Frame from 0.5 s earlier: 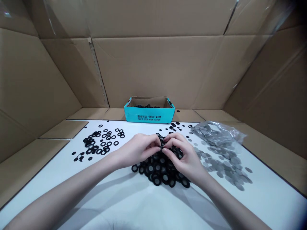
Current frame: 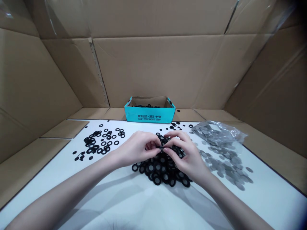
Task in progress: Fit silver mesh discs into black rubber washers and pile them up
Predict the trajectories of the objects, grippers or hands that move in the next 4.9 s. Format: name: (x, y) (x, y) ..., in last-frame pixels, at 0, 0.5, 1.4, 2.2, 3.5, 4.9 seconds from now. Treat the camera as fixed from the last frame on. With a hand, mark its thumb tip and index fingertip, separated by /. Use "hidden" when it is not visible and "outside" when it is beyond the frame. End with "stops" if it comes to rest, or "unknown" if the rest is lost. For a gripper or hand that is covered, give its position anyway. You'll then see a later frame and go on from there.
left hand: (158, 149)/(159, 152) (159, 149)/(158, 152) (157, 152)/(157, 155) (159, 150)/(157, 153) (167, 150)/(165, 145) (162, 153)/(173, 154)
right hand: (166, 146)/(166, 150) (167, 146)/(170, 153) (164, 148)/(164, 152) (164, 148)/(166, 151) (169, 143)/(170, 149) (164, 153)/(164, 158)

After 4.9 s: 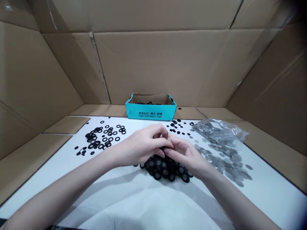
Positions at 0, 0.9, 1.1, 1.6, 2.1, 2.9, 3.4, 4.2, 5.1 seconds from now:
black rubber washer: hidden hidden hidden hidden hidden (114, 134) (118, 132) (160, 133) (162, 134)
silver mesh disc: hidden hidden hidden hidden hidden (206, 151) (204, 145) (165, 136) (165, 136)
left hand: (163, 149)/(173, 150) (140, 136)/(146, 128) (130, 134)/(134, 128) (111, 140)/(109, 137) (107, 143)/(108, 141) (112, 134)/(115, 135) (122, 131)/(120, 132) (166, 134)/(158, 134) (166, 138)/(162, 138)
right hand: (165, 148)/(164, 153) (160, 148)/(159, 149) (160, 145)/(157, 144) (172, 137)/(165, 138) (172, 148)/(166, 147) (206, 152)/(205, 149) (203, 146)/(203, 145) (170, 136)/(160, 127) (169, 137)/(168, 141)

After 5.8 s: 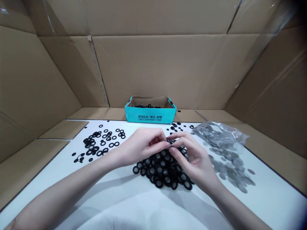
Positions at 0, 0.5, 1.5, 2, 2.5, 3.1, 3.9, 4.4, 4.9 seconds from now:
left hand: (169, 144)/(163, 149) (168, 149)/(162, 153) (166, 147)/(164, 151) (162, 149)/(163, 153) (164, 148)/(163, 152) (164, 149)/(163, 153) (167, 149)/(166, 152) (164, 149)/(164, 154) (172, 154)/(173, 147)

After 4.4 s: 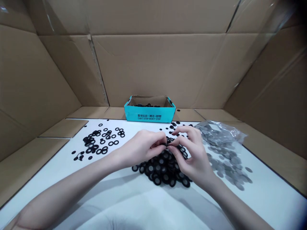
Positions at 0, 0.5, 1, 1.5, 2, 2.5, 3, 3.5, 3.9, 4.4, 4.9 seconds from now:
black rubber washer: (166, 145) (170, 145) (170, 147) (167, 150) (165, 152) (166, 150) (165, 151) hidden hidden hidden hidden
silver mesh disc: (166, 145) (170, 145) (170, 147) (167, 150) (165, 152) (166, 150) (165, 151) hidden hidden hidden hidden
left hand: (162, 147)/(162, 151) (170, 151)/(171, 145) (170, 153)/(173, 146) (165, 153)/(175, 150) (166, 152)/(171, 148) (166, 151)/(169, 144) (164, 155)/(173, 149) (139, 140)/(143, 133) (93, 152)/(95, 146) (92, 149)/(95, 144) (94, 148)/(94, 143)
right hand: (173, 143)/(173, 149) (172, 142)/(175, 151) (169, 147)/(167, 149) (166, 149)/(166, 153) (165, 150)/(166, 154) (165, 148)/(165, 152) (164, 150)/(162, 152) (170, 150)/(171, 151) (172, 150)/(174, 151) (204, 147)/(201, 152) (193, 150)/(189, 148)

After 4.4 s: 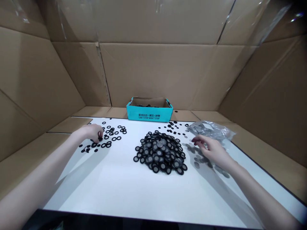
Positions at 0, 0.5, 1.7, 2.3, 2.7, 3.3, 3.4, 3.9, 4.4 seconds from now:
black rubber washer: (100, 139) (101, 139) (147, 141) (159, 141) (159, 140) (160, 142) (159, 143) (158, 146) (160, 144)
silver mesh disc: hidden (186, 144) (156, 142) (159, 142) (160, 141) (160, 143) (160, 144) (158, 146) (160, 143)
left hand: (97, 143)/(100, 138) (99, 142)/(99, 137) (149, 147)/(145, 146) (159, 145)/(156, 145) (159, 140)/(157, 144) (159, 142)/(157, 144) (158, 144)/(156, 145) (157, 147)/(154, 150) (158, 143)/(158, 145)
right hand: (196, 141)/(194, 146) (188, 145)/(185, 143) (157, 139)/(158, 143) (160, 141)/(163, 147) (161, 141)/(162, 146) (161, 145)/(166, 151) (161, 145)/(167, 151) (161, 147)/(166, 153) (162, 144)/(165, 150)

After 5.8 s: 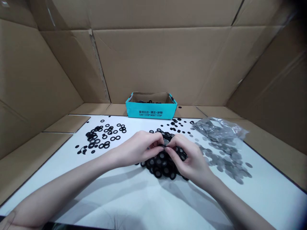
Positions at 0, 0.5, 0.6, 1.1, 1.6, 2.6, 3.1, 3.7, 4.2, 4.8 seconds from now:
left hand: (161, 148)/(160, 152) (160, 150)/(160, 154) (162, 148)/(161, 152) (158, 149)/(160, 151) (160, 149)/(160, 151) (167, 151)/(168, 145) (167, 151)/(170, 149) (168, 160)/(172, 150) (150, 142)/(156, 134) (103, 141)/(100, 136)
right hand: (169, 147)/(171, 155) (166, 148)/(168, 153) (167, 147)/(171, 154) (167, 146)/(168, 150) (168, 147)/(171, 154) (169, 144)/(170, 150) (168, 148)/(163, 138) (166, 151)/(164, 136) (170, 142)/(171, 142) (190, 130)/(188, 138)

